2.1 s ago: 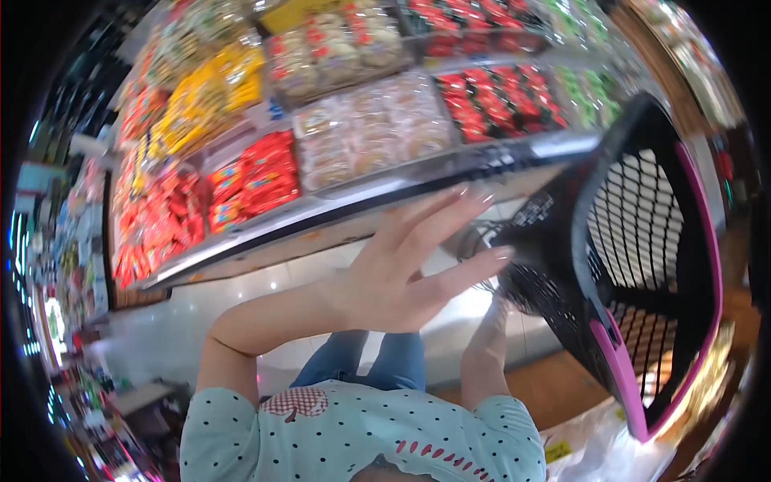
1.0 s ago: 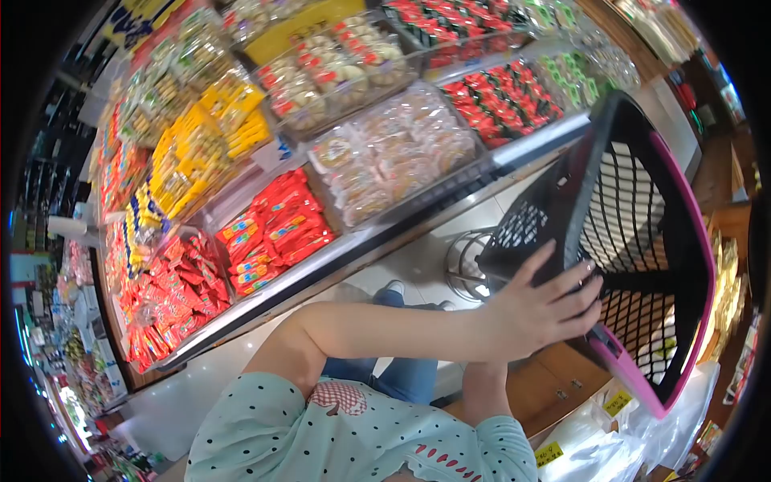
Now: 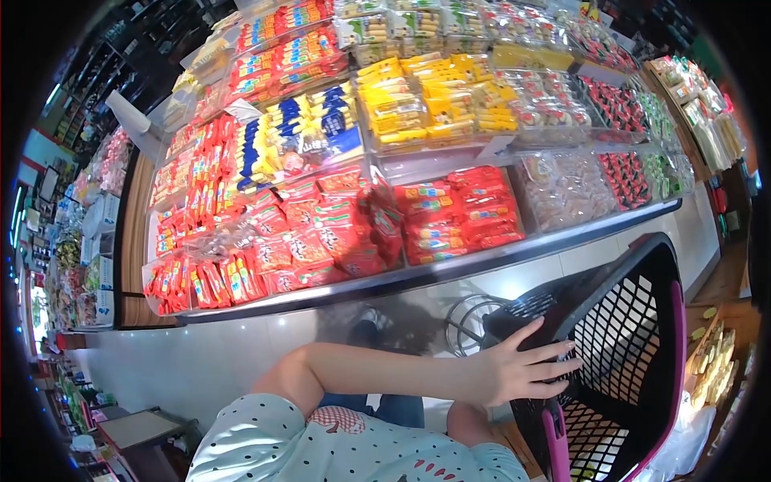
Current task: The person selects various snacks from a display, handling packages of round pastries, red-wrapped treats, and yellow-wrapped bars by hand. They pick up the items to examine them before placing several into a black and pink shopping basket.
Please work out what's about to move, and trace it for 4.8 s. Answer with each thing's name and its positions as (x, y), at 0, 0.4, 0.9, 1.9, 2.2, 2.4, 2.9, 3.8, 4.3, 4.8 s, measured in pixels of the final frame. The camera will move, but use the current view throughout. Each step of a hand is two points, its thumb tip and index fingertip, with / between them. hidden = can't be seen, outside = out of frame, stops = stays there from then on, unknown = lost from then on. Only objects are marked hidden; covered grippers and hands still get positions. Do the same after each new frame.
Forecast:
black and pink shopping basket: (599, 355) (585, 367) (604, 365) stops
green and white snack packet: hidden hidden hidden hidden hidden (336, 2) (254, 88) (356, 328) (645, 413) (540, 340)
green and white snack packet: hidden hidden hidden outside outside outside (440, 9) (364, 325) (648, 404) (540, 340)
left hand: (528, 388)/(558, 382) (461, 368)/(517, 366) (254, 255)/(259, 246) (333, 26)/(326, 9) (346, 31)/(340, 11) (342, 27)/(344, 15) (240, 102)/(235, 93) (344, 318)/(369, 309) (506, 316)/(519, 313) (456, 265)/(461, 263)
right hand: (493, 351)/(489, 355) (428, 330)/(440, 330) (302, 282)/(316, 287) (365, 15)/outside (367, 12)/outside (367, 13)/outside (418, 31)/(444, 21) (353, 355)/(375, 343) (632, 434)/(653, 424) (541, 339)/(545, 338)

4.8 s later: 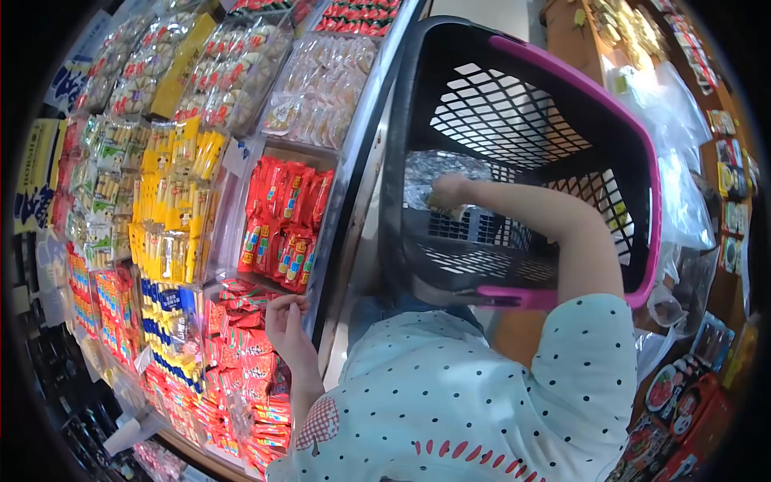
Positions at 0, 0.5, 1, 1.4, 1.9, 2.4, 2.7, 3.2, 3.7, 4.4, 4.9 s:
green and white snack packet: hidden hidden hidden hidden hidden (67, 248) (72, 245) (82, 333) (115, 356) (135, 368) (138, 367)
green and white snack packet: hidden hidden hidden hidden hidden hidden hidden hidden (68, 206) (73, 204) (60, 236)
left hand: (294, 304)/(295, 298) (298, 296)/(297, 289) (280, 318)/(278, 311) (214, 376)/(209, 372) (163, 397)/(157, 394) (81, 298)/(75, 288) (76, 274)/(72, 268) (80, 335)/(76, 318) (106, 363)/(102, 344) (129, 374)/(125, 355) (130, 372)/(126, 354)
right hand: (442, 208)/(446, 200) (420, 227)/(418, 214) (426, 180)/(416, 166) (409, 15)/outside (84, 296)/(72, 286) (67, 252)/(61, 224) (76, 246)/(67, 220) (94, 331)/(72, 321) (65, 215)/(60, 181) (79, 209)/(72, 181) (68, 223)/(50, 220)

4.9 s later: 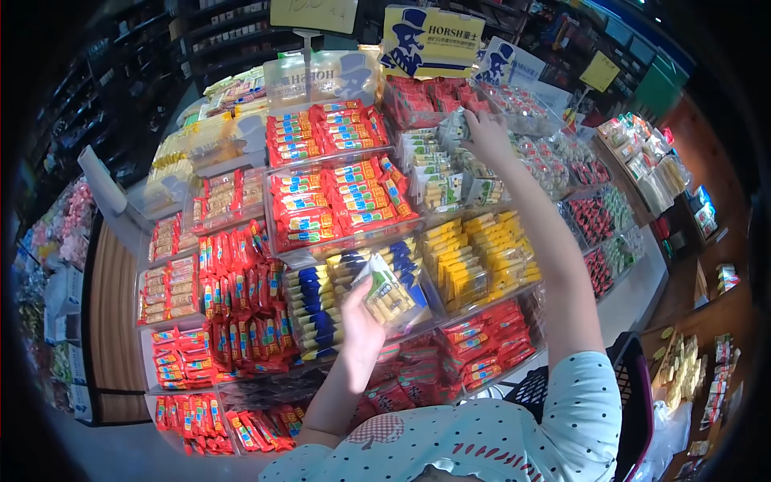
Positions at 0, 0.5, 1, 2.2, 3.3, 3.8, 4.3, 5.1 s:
green and white snack packet: (387, 293) (489, 349) (604, 423) (616, 406) hidden hidden hidden hidden
green and white snack packet: (454, 130) (531, 318) (638, 403) (524, 425) hidden hidden hidden hidden
left hand: (367, 278)/(380, 263) (485, 332)/(493, 316) (615, 410)/(617, 395) (623, 403)/(617, 388) (612, 444)/(621, 431) (609, 432)/(615, 426) (527, 406)/(530, 401) (381, 345)/(383, 338)
right hand: (464, 142)/(468, 114) (530, 344)/(534, 296) (625, 415)/(646, 374) (524, 432)/(529, 415) (549, 412)/(552, 402) (538, 409)/(540, 403) (659, 352)/(659, 350) (597, 245)/(600, 229)

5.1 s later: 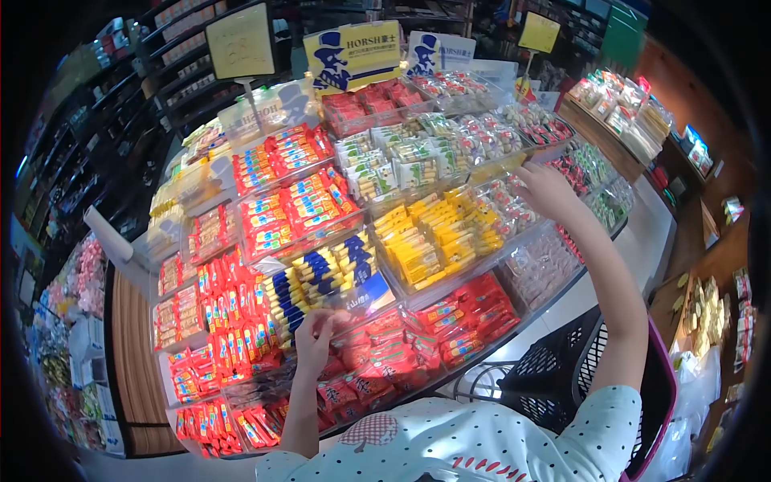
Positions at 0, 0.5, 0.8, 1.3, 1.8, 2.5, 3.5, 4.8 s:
green and white snack packet: (436, 124) (436, 119) (424, 120) (469, 114) (494, 161) (469, 171) (471, 175) (635, 408)
green and white snack packet: (412, 153) (412, 153) (412, 153) (412, 153) (417, 153) (416, 156) (397, 212) (555, 368)
left hand: (328, 320)/(331, 315) (382, 232)/(383, 221) (409, 196)/(411, 176) (415, 169)/(413, 145) (427, 178)/(423, 141) (423, 181)/(425, 148) (411, 220)/(398, 202) (565, 370)/(568, 355)
right hand: (521, 190)/(519, 174) (435, 121)/(449, 114) (417, 124)/(433, 110) (465, 107)/(466, 108) (504, 156)/(485, 154) (474, 164)/(460, 164) (478, 165)/(466, 165) (630, 399)/(632, 386)

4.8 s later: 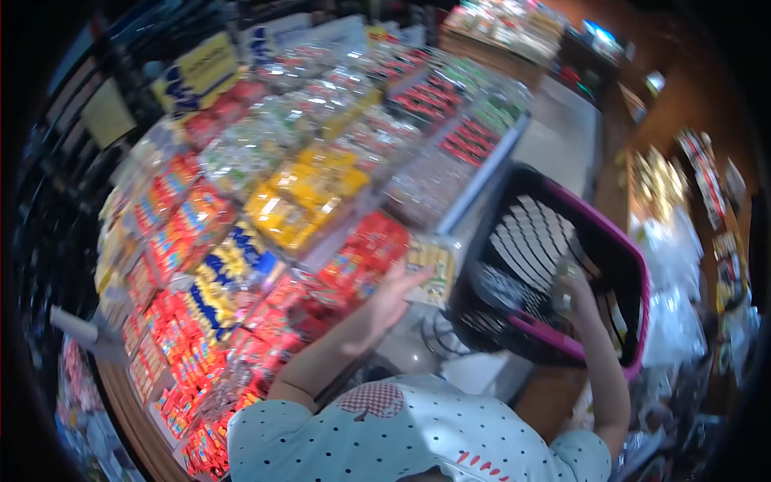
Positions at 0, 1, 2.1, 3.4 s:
green and white snack packet: (564, 287) (530, 310) (535, 318) hidden
green and white snack packet: (430, 270) (540, 276) hidden hidden
left hand: (426, 267)/(433, 251) (534, 282)/(531, 271) (542, 297)/(541, 295) (261, 344)/(256, 336)
right hand: (561, 279)/(561, 265) (516, 336)/(507, 317) (553, 281)/(554, 271) (331, 255)/(325, 232)

